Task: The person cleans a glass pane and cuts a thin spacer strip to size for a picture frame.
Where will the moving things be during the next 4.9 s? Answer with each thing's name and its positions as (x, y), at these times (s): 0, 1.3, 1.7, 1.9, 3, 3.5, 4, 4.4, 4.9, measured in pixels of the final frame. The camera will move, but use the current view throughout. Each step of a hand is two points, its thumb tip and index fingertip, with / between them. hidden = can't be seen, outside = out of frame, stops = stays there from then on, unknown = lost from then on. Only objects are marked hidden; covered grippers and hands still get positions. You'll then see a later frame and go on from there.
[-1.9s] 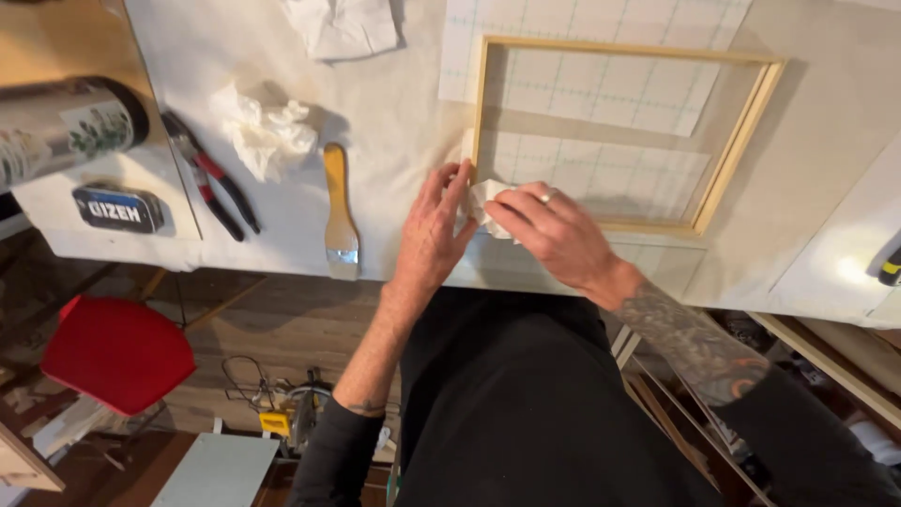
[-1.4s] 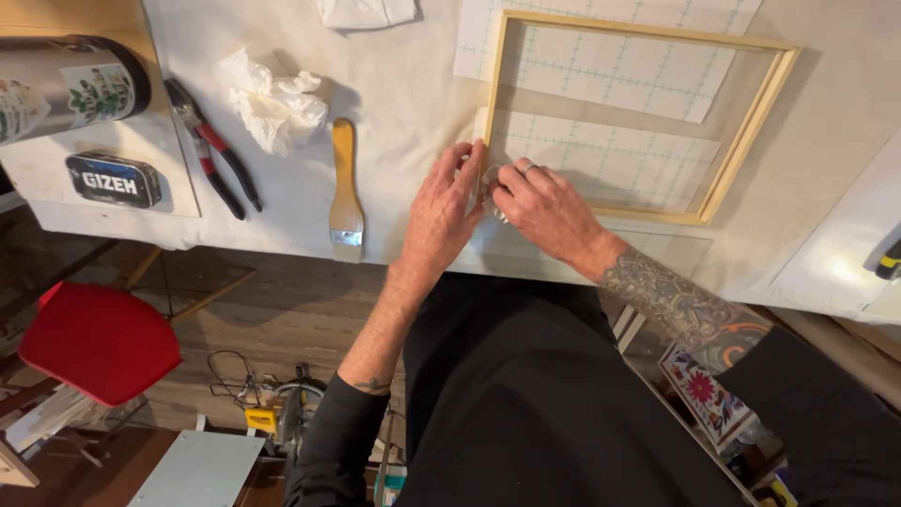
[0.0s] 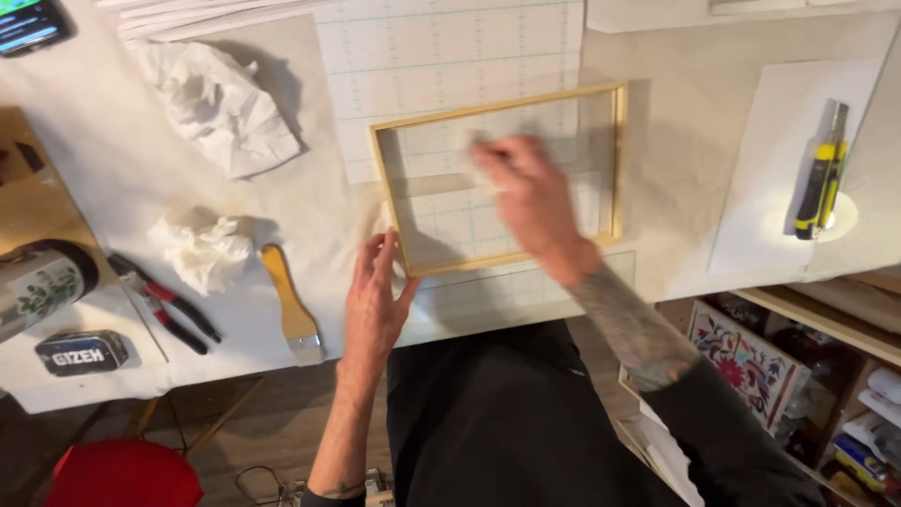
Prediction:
small crumpled paper towel: (483, 159) (598, 231) (638, 171) (638, 171) (638, 156) (671, 127) (649, 120) (649, 163) (644, 169)
left hand: (418, 276)/(392, 224) (420, 277)/(393, 223) (413, 243)/(379, 201) (423, 240)/(385, 202) (423, 227)/(382, 190) (394, 203)/(365, 168) (392, 200)/(374, 164) (389, 237)/(380, 210) (398, 228)/(387, 201)
right hand: (504, 174)/(477, 146) (615, 249)/(602, 217) (641, 178)/(643, 171) (639, 177)/(638, 171) (637, 161)/(634, 156) (668, 131)/(659, 127) (644, 124)/(647, 122) (649, 164)/(643, 161) (643, 171)/(642, 163)

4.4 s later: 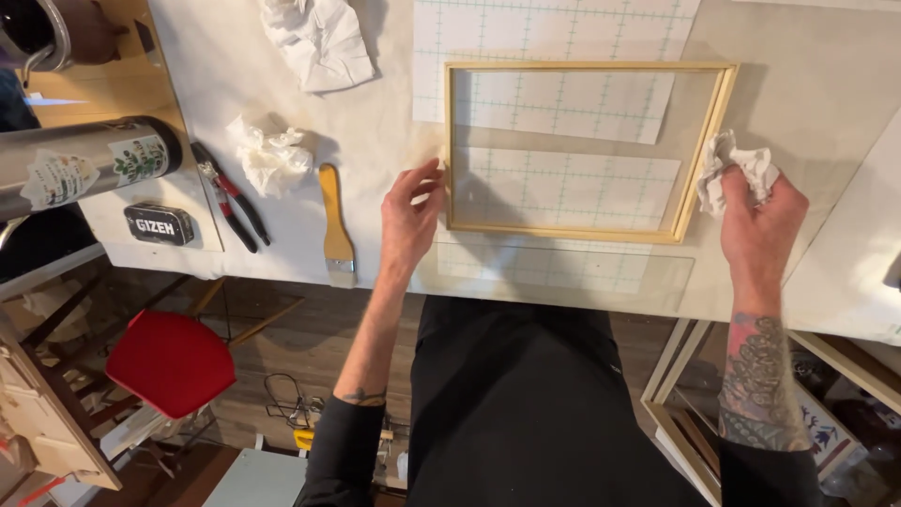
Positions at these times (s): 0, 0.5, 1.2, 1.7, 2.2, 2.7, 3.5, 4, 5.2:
small crumpled paper towel: (735, 169) (726, 174) (724, 164) (732, 164) (733, 172) (755, 181) (371, 191) (369, 156) (369, 156)
left hand: (439, 188)/(437, 159) (450, 180)/(446, 151) (450, 179)/(446, 150) (457, 177)/(444, 143) (461, 184)/(443, 141) (485, 201)/(455, 155) (356, 188)/(349, 174) (403, 320)/(402, 307) (435, 350)/(439, 338)
right hand: (734, 169)/(729, 166) (725, 176)/(727, 168) (722, 170)/(723, 162) (723, 167)/(719, 163) (729, 174)/(730, 175) (744, 188)/(751, 181) (468, 303)/(452, 285) (569, 260)/(563, 241) outside

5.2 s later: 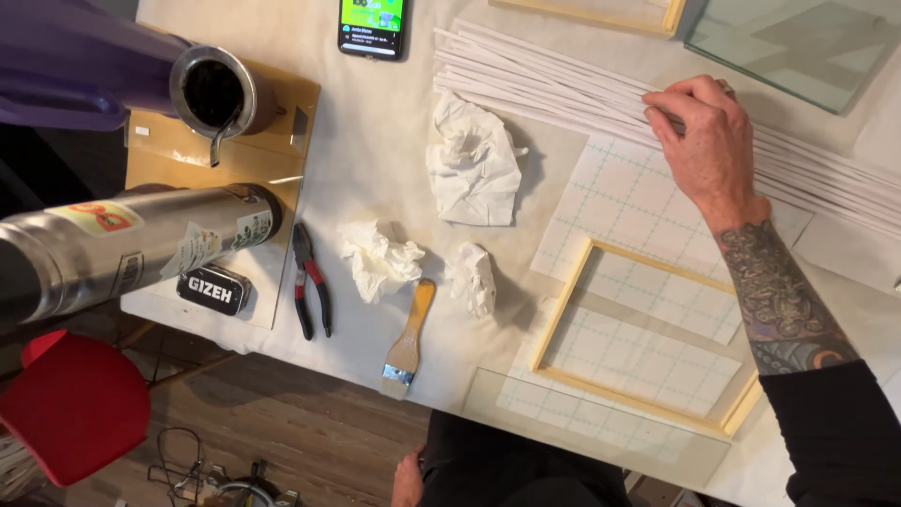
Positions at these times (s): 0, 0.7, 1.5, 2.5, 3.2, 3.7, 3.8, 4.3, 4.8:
left hand: (418, 455)/(422, 441) (416, 451)/(419, 434) (408, 448)/(415, 436) (406, 443)/(414, 432) (404, 440)/(414, 432) (408, 443)/(413, 430) (408, 444)/(413, 430) (417, 448)/(417, 432) (415, 446)/(415, 433)
right hand: (653, 118)/(650, 106) (647, 106)/(651, 103) (657, 92)/(660, 89) (636, 111)/(636, 104) (637, 106)/(643, 107) (628, 123)/(632, 116) (629, 125)/(631, 118) (638, 125)/(635, 114) (647, 144)/(634, 134)

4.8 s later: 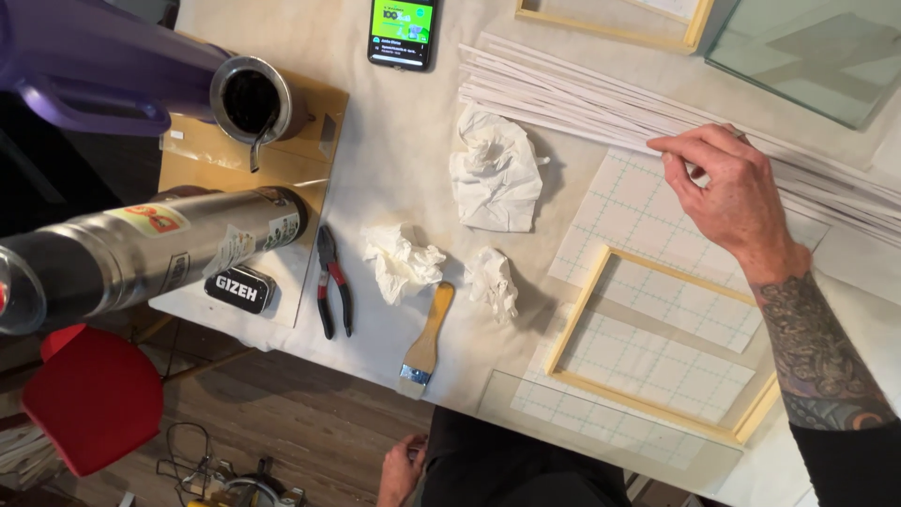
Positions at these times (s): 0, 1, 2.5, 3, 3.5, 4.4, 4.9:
thin white spacer strip: (746, 163) (734, 441) outside outside (774, 451) outside (783, 496)
left hand: (425, 450)/(424, 436) (490, 366)/(517, 356) (794, 468)/(844, 390) outside (624, 458)/(648, 436) (640, 446)/(651, 432) (639, 431)/(651, 423)
right hand: (666, 159)/(654, 149) (733, 439)/(730, 410) unknown

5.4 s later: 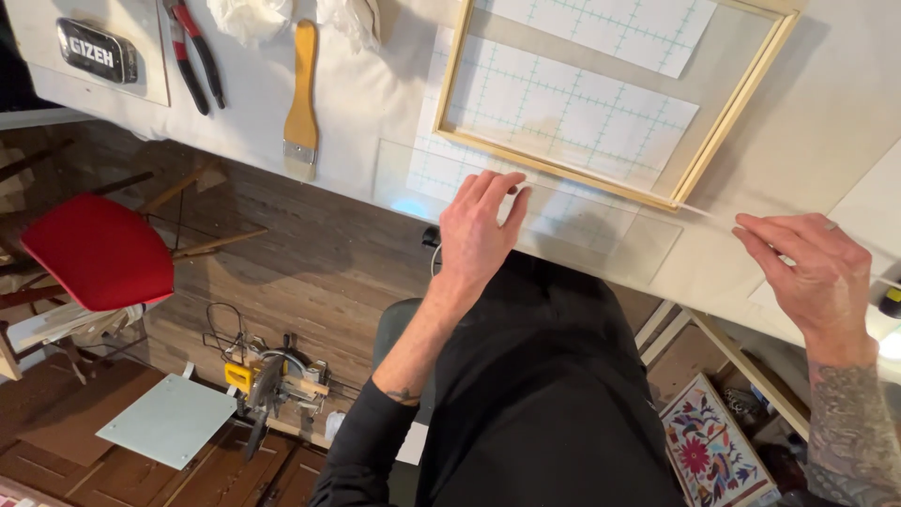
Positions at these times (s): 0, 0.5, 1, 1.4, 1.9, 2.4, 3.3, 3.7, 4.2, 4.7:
thin white spacer strip: (708, 214) (701, 211) (696, 212) (708, 213) (717, 210) (731, 215) (756, 219) (816, 217) (801, 227) (769, 228)
yellow and black utility knife: (893, 299) (893, 299) (893, 299) (893, 299) (893, 299) (893, 299) (893, 299) (893, 299) outside hidden
left hand: (527, 192)/(519, 176) (481, 179)/(478, 156) (451, 152)/(447, 125) (443, 147)/(448, 128) (451, 139)/(451, 125) (450, 140)/(452, 126) (665, 200)/(671, 193) (666, 201)/(679, 197) (658, 199)/(678, 193) (659, 201)/(679, 194)
right hand: (743, 230)/(749, 221) (726, 225)/(730, 213) (719, 226)/(722, 216) (711, 222)/(721, 207) (675, 211)/(680, 197) (675, 213)/(681, 200) (684, 208)/(694, 195) (692, 206)/(709, 189) outside unknown

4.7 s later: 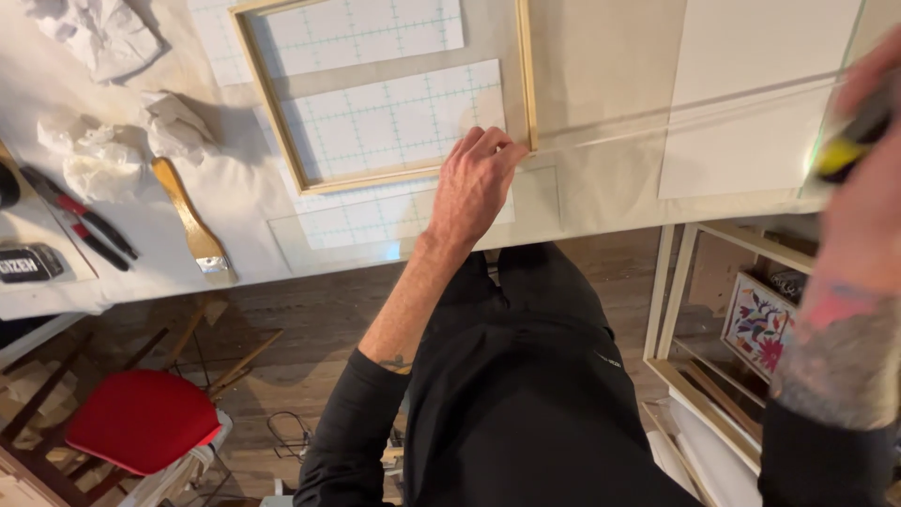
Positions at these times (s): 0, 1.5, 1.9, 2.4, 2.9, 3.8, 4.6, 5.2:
thin white spacer strip: (612, 139) (605, 136) (609, 135) (620, 132) (608, 135) (597, 137) (567, 188) (556, 223)
yellow and black utility knife: hidden (541, 229) (546, 227) (552, 223) (551, 225) (575, 239) (573, 284) (540, 287)
left hand: (511, 164)/(522, 149) (504, 164)/(520, 148) (505, 166)/(523, 148) (506, 163)/(523, 145) (506, 165)/(523, 145) (509, 162)/(519, 147) (497, 227)/(510, 207) (500, 250)/(514, 233)

